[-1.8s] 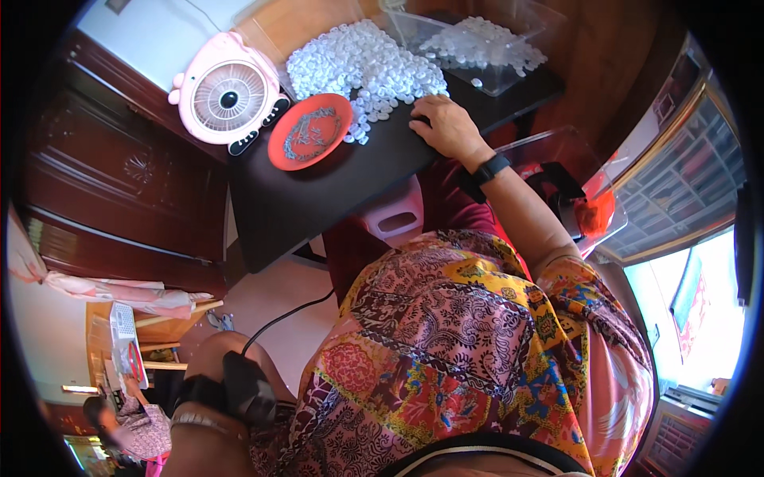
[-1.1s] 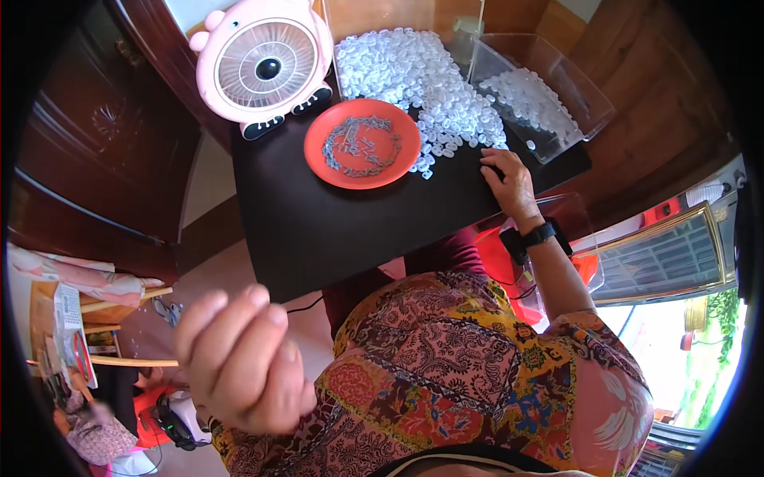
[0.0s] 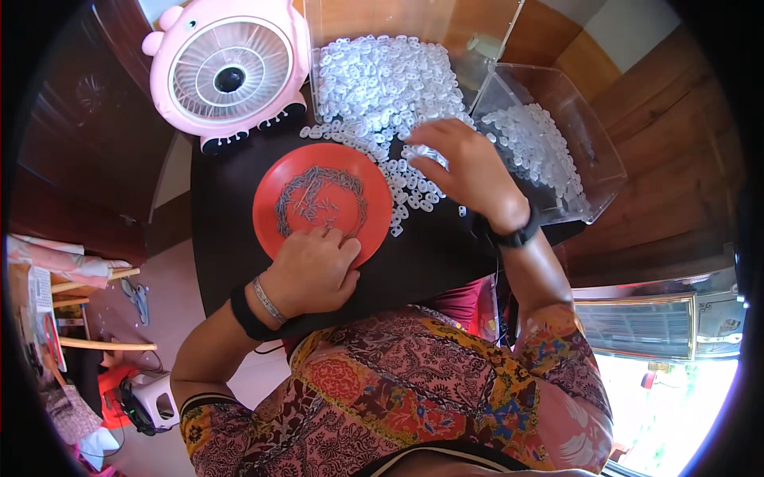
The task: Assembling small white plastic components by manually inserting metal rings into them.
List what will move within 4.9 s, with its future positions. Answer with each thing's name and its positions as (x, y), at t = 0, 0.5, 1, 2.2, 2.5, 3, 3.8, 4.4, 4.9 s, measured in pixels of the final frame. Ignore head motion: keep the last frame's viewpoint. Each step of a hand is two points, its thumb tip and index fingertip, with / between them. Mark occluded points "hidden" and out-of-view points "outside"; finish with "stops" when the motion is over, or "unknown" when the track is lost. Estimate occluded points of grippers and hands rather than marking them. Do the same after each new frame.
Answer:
red plate of metal pins: (322, 205) (320, 218) (324, 216) (317, 181) (328, 173) stops
white plastic two-hole piece: hidden hidden hidden hidden hidden hidden (400, 127) (325, 203) (321, 211)
left hand: (347, 270)/(343, 253) (349, 290)/(343, 272) (351, 289)/(344, 272) (358, 236)/(356, 228) (374, 223)/(371, 216) (409, 181)/(411, 170) (348, 190)/(355, 197) (317, 208)/(319, 205) (320, 219)/(314, 223)
right hand: (419, 162)/(418, 143) (318, 149)/(305, 143) (411, 138)/(395, 133) (425, 130)/(419, 122) (409, 140)/(409, 136) (421, 141)/(422, 137) (407, 123)/(410, 119) (333, 199)/(336, 195) (328, 211)/(336, 204)

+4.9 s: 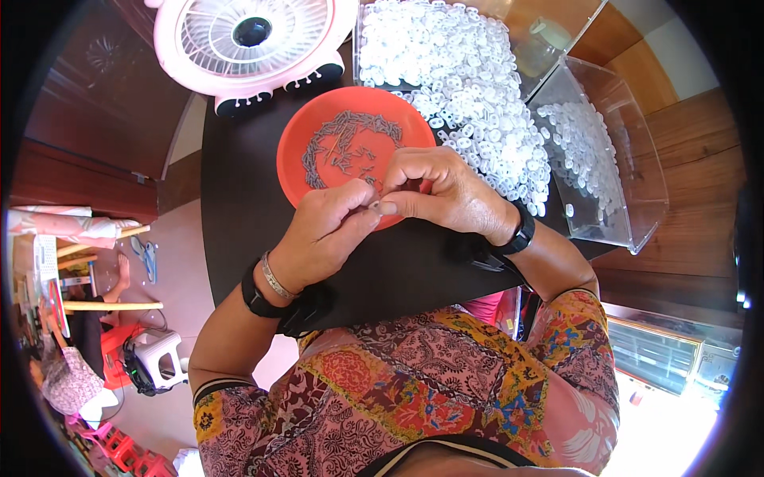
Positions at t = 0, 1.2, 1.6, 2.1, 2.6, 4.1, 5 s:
white plastic two-hole piece: (375, 206) (361, 175) (355, 180) (391, 200) (371, 193) (371, 193) (401, 183)
small metal pin: hidden hidden hidden (378, 169) (381, 196) (376, 188) hidden
left hand: (372, 216)/(363, 218) (361, 177)/(365, 181) (354, 184)/(358, 187) (386, 204)/(388, 200) (366, 195)/(373, 200) (369, 198)/(363, 205) (398, 188)/(390, 189)
right hand: (383, 209)/(393, 200) (410, 184)/(408, 171) (407, 170)/(402, 160) (388, 171)/(387, 167) (390, 194)/(376, 183) (387, 185)/(388, 188) (457, 122)/(455, 116)

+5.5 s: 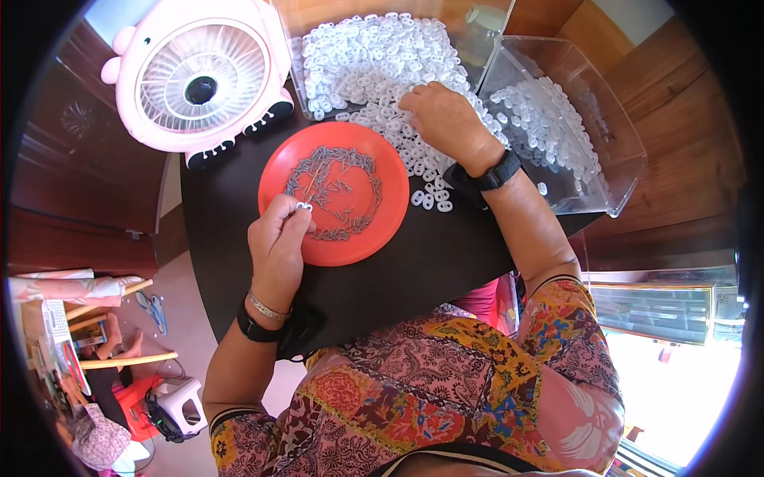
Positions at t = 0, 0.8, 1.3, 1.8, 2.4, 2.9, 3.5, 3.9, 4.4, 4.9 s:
white plastic two-hole piece: (303, 207) (299, 222) (299, 225) (298, 221) (309, 217) (317, 215) (312, 219) (313, 219) (315, 218) (322, 214)
left hand: (304, 212)/(307, 219) (292, 224)/(309, 229) (292, 228)/(307, 237) (290, 222)/(305, 229) (306, 219)/(311, 227) (313, 218)/(317, 229) (308, 222)/(310, 235) (310, 222)/(310, 236) (313, 220)/(317, 234) (314, 215)/(333, 217)
right hand: (416, 117)/(410, 110) (328, 213)/(308, 200) (323, 224)/(315, 216) (324, 216)/(317, 211) (333, 200)/(325, 192) (337, 200)/(328, 193) (333, 199)/(323, 193) (331, 205)/(322, 198) (330, 218)/(318, 207) (334, 231)/(320, 208)

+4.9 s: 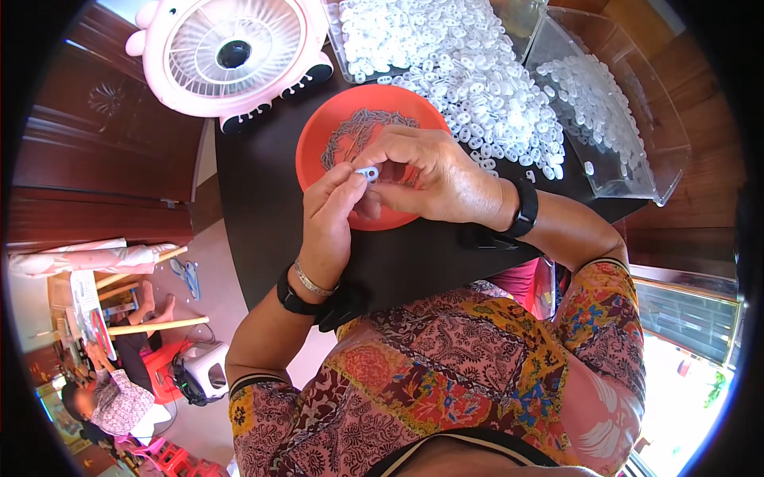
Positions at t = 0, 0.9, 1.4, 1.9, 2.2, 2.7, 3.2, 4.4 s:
white plastic two-hole piece: (365, 175) (379, 176) (386, 176) (388, 182) (399, 166) (662, 47) hidden hidden
white plastic two-hole piece: (368, 173) (380, 173) (387, 174) (389, 180) (401, 163) (662, 47) hidden hidden
left hand: (357, 176)/(376, 179) (386, 168)/(398, 189) (367, 175)/(376, 189) (373, 179)/(384, 187) (380, 169)/(392, 177) (434, 276)/(440, 262) (410, 265)/(412, 256) (390, 218)/(394, 218)
right hand: (378, 194)/(363, 169) (410, 189)/(408, 172) (386, 199)/(382, 172) (389, 191)/(383, 174) (398, 185)/(395, 161) unknown

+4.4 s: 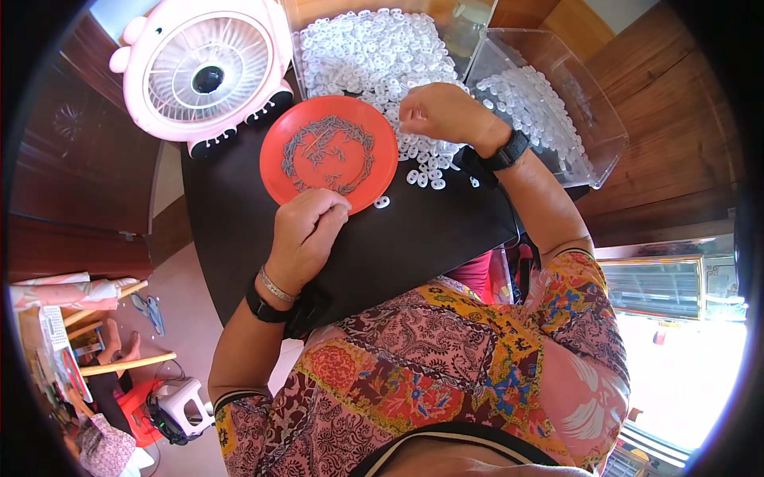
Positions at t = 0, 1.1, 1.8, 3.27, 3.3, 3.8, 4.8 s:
white plastic two-hole piece: hidden hidden (298, 189) (305, 181) (306, 182) (268, 173) (277, 190)
left hand: (340, 210)/(344, 210) (293, 199)/(313, 188) (291, 191)/(309, 189) (304, 183)/(316, 188) (305, 183)/(316, 188) (268, 176)/(279, 184) (276, 193)/(285, 201)
right hand: (409, 122)/(411, 117) (307, 196)/(306, 188) (307, 194)/(304, 183) (321, 186)/(317, 176) (322, 187)/(316, 177) (338, 141)/(338, 132) (331, 200)/(328, 191)

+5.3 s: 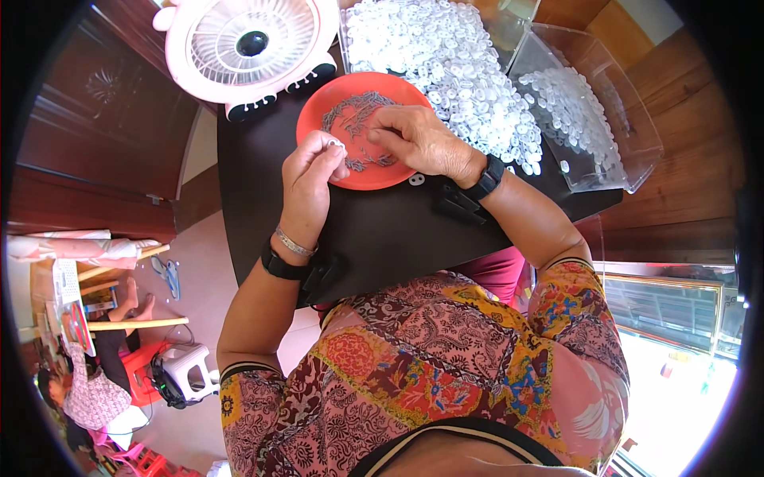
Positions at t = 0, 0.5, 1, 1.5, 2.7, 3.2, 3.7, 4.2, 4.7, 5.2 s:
white plastic two-hole piece: (337, 144) (351, 137) (358, 131) (357, 135) (362, 135) (362, 127) (362, 119) (356, 116) (395, 81) (418, 68)
white plastic two-hole piece: hidden hidden hidden hidden hidden hidden hidden (434, 63) (407, 61) (429, 61)
small metal pin: (369, 132) (375, 116) (376, 103) (375, 106) (360, 129) (363, 122) (366, 114) (360, 110) (398, 75) hidden
left hand: (338, 147)/(342, 158) (351, 140)/(355, 149) (358, 134)/(361, 140) (357, 137)/(360, 145) (363, 140)/(361, 152) (372, 144)/(372, 151) (362, 122)/(367, 132) (356, 118)/(362, 129) (394, 81)/(403, 95) (413, 68)/(426, 77)
right hand: (376, 137)/(378, 135) (379, 120)/(382, 123) (379, 106)/(392, 112) (377, 109)/(381, 122) (363, 124)/(372, 134) (377, 127)/(391, 129) (446, 63)/(450, 62) (441, 66)/(439, 61) (423, 56)/(411, 50) (443, 67)/(428, 58)

